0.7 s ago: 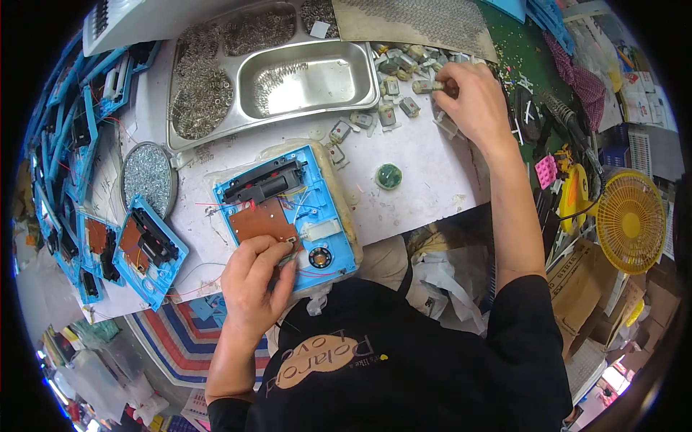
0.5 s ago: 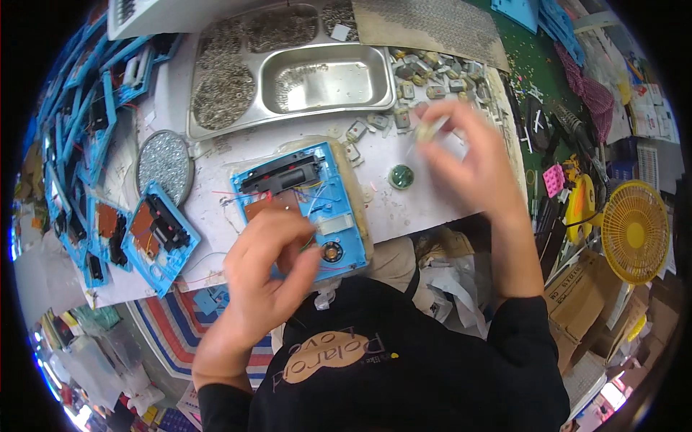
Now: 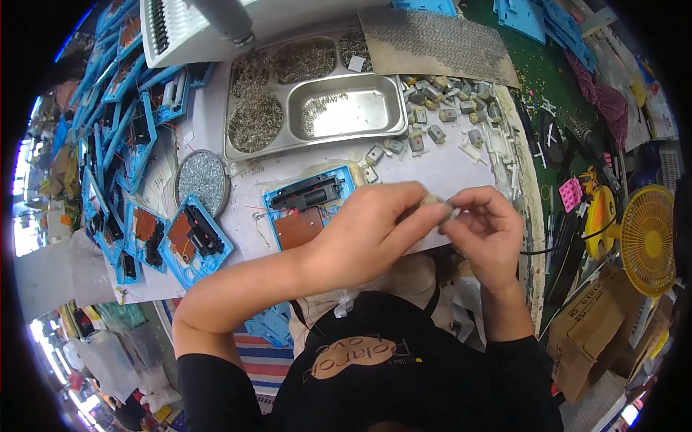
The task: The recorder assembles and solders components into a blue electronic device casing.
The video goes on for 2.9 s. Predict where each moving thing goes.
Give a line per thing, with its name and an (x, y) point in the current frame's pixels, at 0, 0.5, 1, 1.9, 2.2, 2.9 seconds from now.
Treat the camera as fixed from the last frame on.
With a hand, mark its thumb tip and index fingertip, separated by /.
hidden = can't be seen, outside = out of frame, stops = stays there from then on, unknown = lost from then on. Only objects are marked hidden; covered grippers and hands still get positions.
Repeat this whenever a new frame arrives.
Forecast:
small silver motor: (446, 208) (480, 181) (435, 195) (366, 256) (368, 254) (361, 271)
left hand: (442, 212)/(420, 231) (414, 54)/(403, 47) (431, 113)/(436, 105) (360, 276)/(343, 247) (358, 276)/(342, 252) (350, 275)/(344, 270)
right hand: (443, 225)/(451, 199) (485, 199)/(489, 197) (441, 209)/(430, 183) (370, 277)/(351, 240) (371, 277)/(356, 240) (378, 279)/(360, 272)

